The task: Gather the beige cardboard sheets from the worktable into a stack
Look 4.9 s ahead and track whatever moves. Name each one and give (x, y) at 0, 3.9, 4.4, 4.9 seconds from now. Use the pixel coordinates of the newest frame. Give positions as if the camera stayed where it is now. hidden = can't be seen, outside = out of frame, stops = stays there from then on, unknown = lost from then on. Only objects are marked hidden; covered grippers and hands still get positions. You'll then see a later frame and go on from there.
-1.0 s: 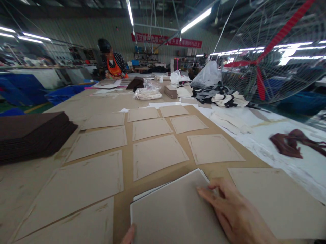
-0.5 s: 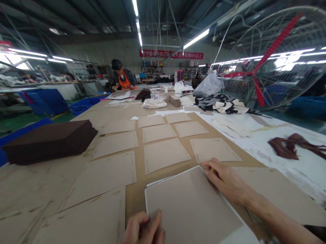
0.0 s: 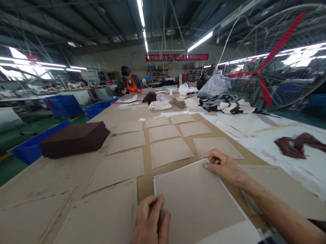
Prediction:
beige cardboard stack with white backing: (199, 205) hidden (62, 182) (43, 187)

